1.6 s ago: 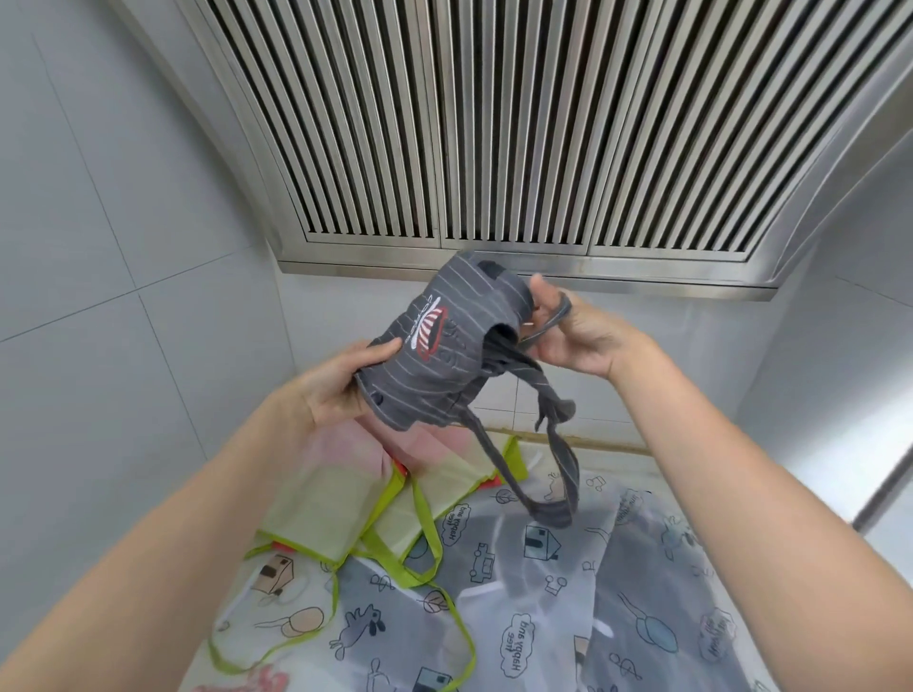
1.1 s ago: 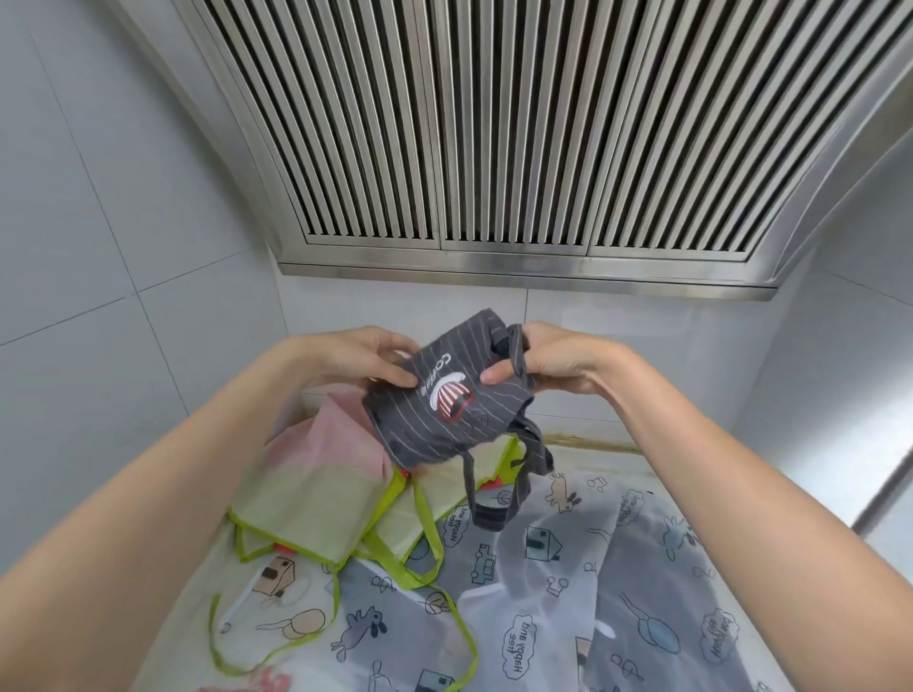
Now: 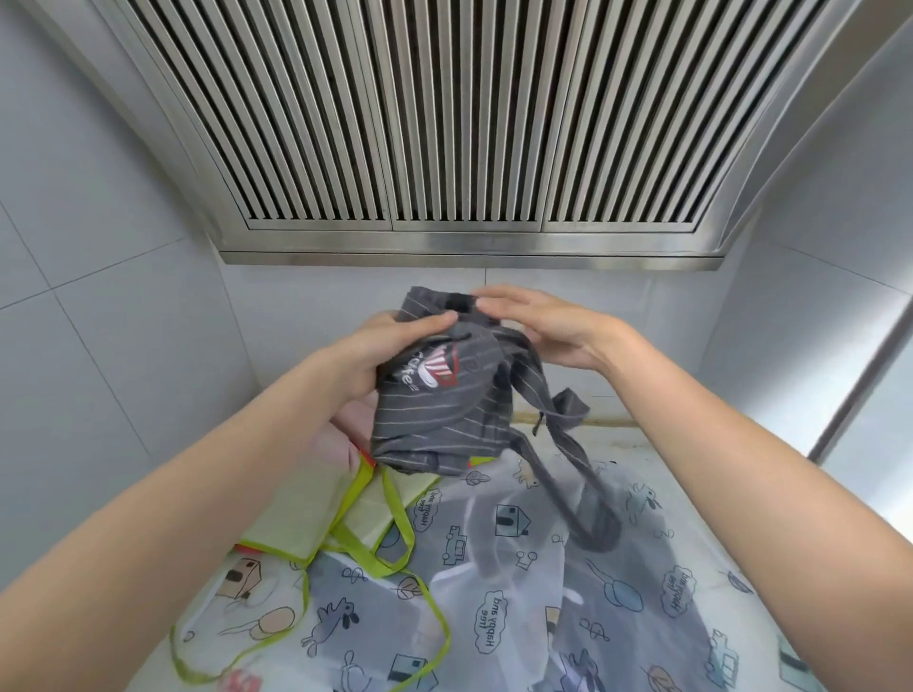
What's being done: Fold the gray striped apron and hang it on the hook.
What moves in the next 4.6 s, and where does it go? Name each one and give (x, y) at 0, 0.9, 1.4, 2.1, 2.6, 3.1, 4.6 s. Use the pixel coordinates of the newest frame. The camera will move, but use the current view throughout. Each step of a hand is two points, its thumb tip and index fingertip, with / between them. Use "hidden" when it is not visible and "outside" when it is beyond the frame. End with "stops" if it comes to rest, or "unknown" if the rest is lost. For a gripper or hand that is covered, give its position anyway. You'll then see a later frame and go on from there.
gray striped apron: (445, 382) (423, 394) (436, 414) (464, 406) (461, 384) (445, 375) (494, 358)
left hand: (466, 319)/(457, 330) (428, 328)/(460, 356) (462, 310)/(456, 339) (405, 321)/(388, 326) (466, 348)/(465, 347) (416, 309)/(447, 327) (453, 346)/(442, 346)
right hand: (470, 314)/(460, 312) (498, 299)/(497, 289) (439, 374)/(427, 357) (487, 354)/(464, 348) (466, 317)/(483, 306) (460, 324)/(447, 357) (497, 321)/(498, 332)

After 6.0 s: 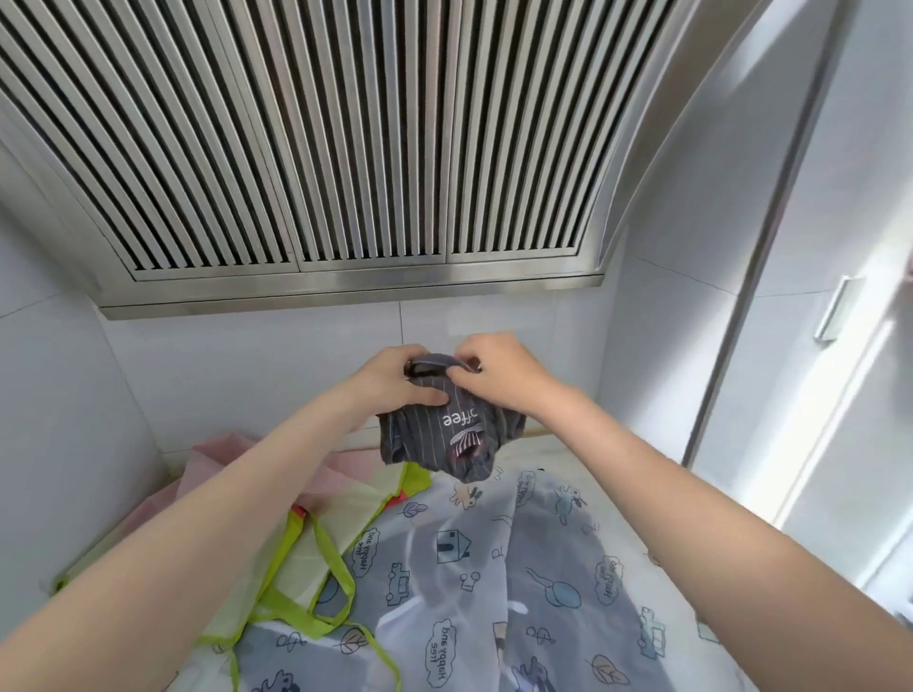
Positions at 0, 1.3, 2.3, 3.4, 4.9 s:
gray striped apron: (451, 421) outside outside outside outside
left hand: (447, 401)/(443, 375) outside outside outside outside
right hand: (444, 370)/(460, 378) outside outside outside outside

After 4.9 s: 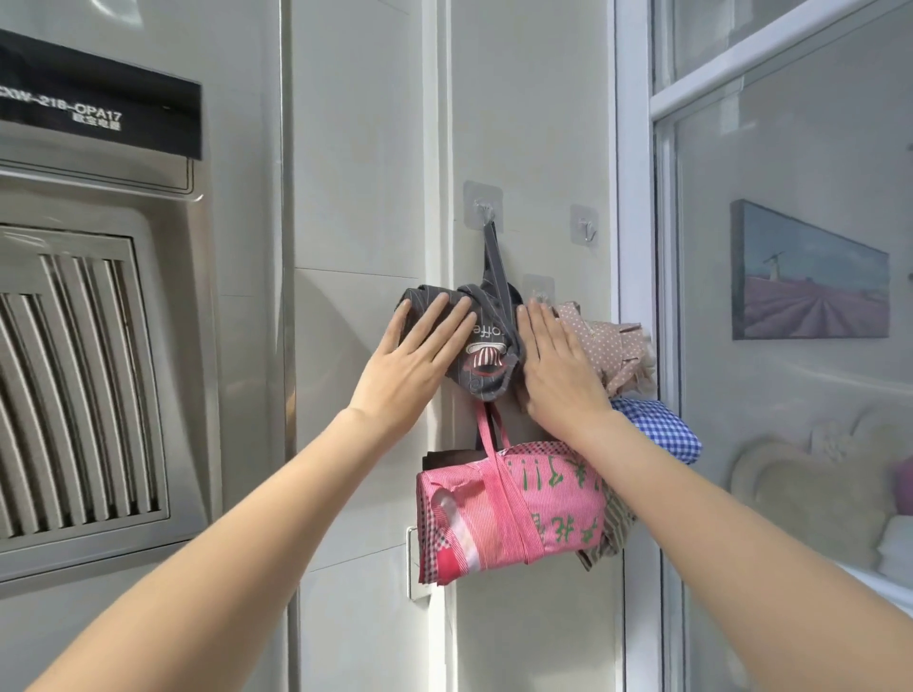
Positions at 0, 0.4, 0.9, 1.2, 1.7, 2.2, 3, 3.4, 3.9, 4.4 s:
gray striped apron: (475, 340) (470, 338) (446, 377) (445, 378) (448, 349) (479, 319) (488, 292) (489, 338) (492, 342) (482, 339)
left hand: (416, 355)/(462, 310) (394, 388)/(440, 329) (327, 487)/(386, 404) (404, 436)/(408, 365) (430, 344)/(443, 328) (467, 285)/(480, 271) (496, 314)/(481, 292) (491, 358)/(454, 293) (469, 424)/(463, 333) (446, 374)/(400, 299)
right hand: (525, 378)/(528, 299) (523, 392)/(537, 295) (480, 464)/(460, 373) (492, 371)/(506, 337) (509, 283)/(473, 280) (495, 294)/(509, 267) (528, 273)/(545, 281) (500, 299)/(508, 304) (529, 310)/(541, 300) (542, 275)/(539, 277)

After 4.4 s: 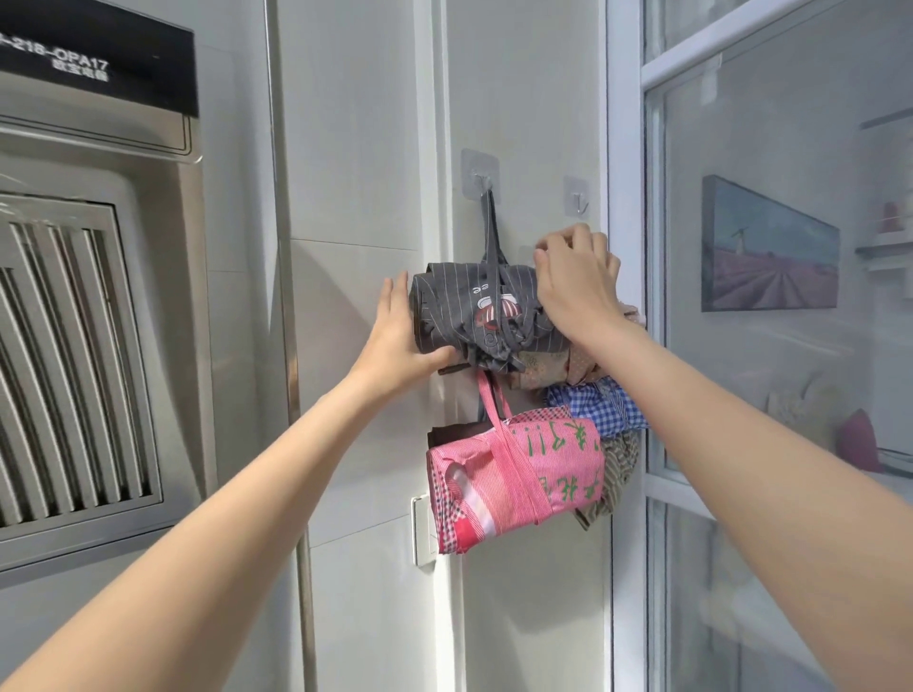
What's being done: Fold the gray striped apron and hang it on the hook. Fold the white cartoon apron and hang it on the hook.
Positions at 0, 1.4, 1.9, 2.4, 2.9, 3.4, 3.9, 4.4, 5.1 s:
left hand: (450, 346)/(400, 271) outside outside outside unknown
right hand: (546, 245)/(540, 248) outside outside unknown

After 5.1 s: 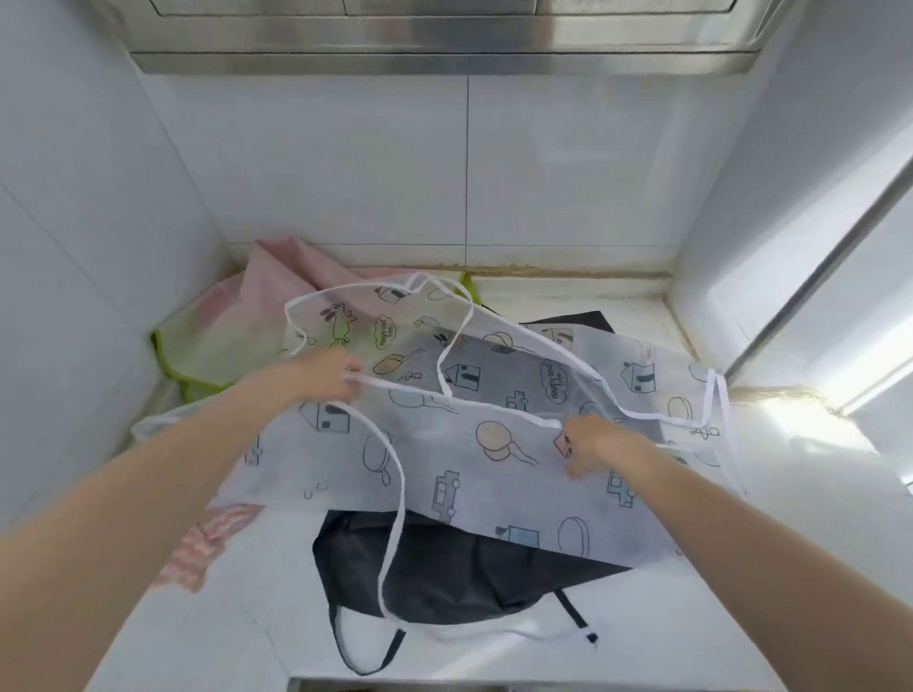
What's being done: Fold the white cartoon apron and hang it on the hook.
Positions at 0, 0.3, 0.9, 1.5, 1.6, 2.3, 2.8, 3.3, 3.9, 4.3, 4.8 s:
white cartoon apron: (471, 421) (469, 437) (476, 448) (462, 446) (468, 460) (469, 448) (476, 437) (461, 448) (479, 453) (486, 440) (480, 451)
left hand: (359, 386)/(352, 397) (432, 468)/(455, 429) (433, 486)/(445, 436) (356, 465)/(372, 446) (347, 459)/(369, 440) (415, 351)/(430, 343) (438, 335)/(446, 342) (387, 417)/(393, 407) (429, 354)/(446, 339) (420, 355)/(412, 342) (380, 339)/(376, 348)
right hand: (567, 466)/(564, 447) (549, 427)/(536, 397) (546, 519)/(552, 452) (354, 462)/(347, 453) (383, 421)/(382, 419) (537, 366)/(548, 358) (517, 378)/(512, 373) (522, 423)/(516, 427) (552, 368)/(546, 360) (579, 364)/(585, 350) (526, 342)/(512, 345)

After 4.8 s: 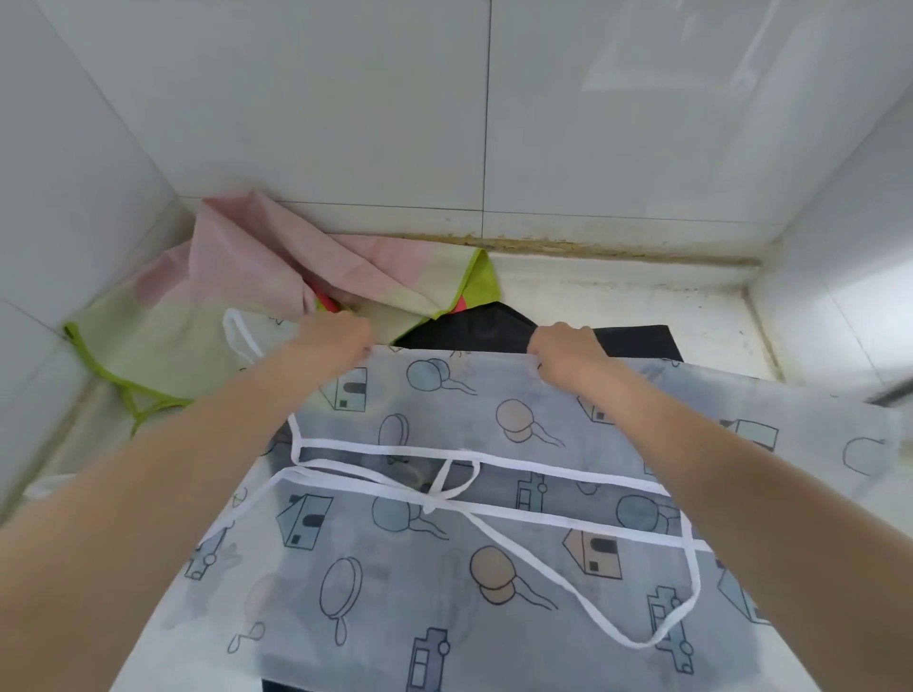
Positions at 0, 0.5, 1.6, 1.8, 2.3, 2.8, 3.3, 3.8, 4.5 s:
white cartoon apron: (478, 499) (466, 510) (465, 505) (451, 503) (434, 489) (468, 495) (460, 529) (449, 562) (446, 592)
left hand: (359, 342)/(353, 354) (393, 484)/(417, 447) (357, 432)/(362, 410) (271, 430)/(293, 380) (265, 432)/(295, 398) (420, 506)/(430, 471) (382, 494)/(441, 467) (323, 581)/(344, 557) (301, 641)/(291, 654)
right hand: (552, 356)/(532, 355) (427, 511)/(441, 472) (445, 456)/(447, 425) (356, 486)/(337, 442) (371, 416)/(365, 390) (553, 353)/(545, 356) (539, 505)/(519, 493) (518, 619)/(522, 598) outside/(523, 682)

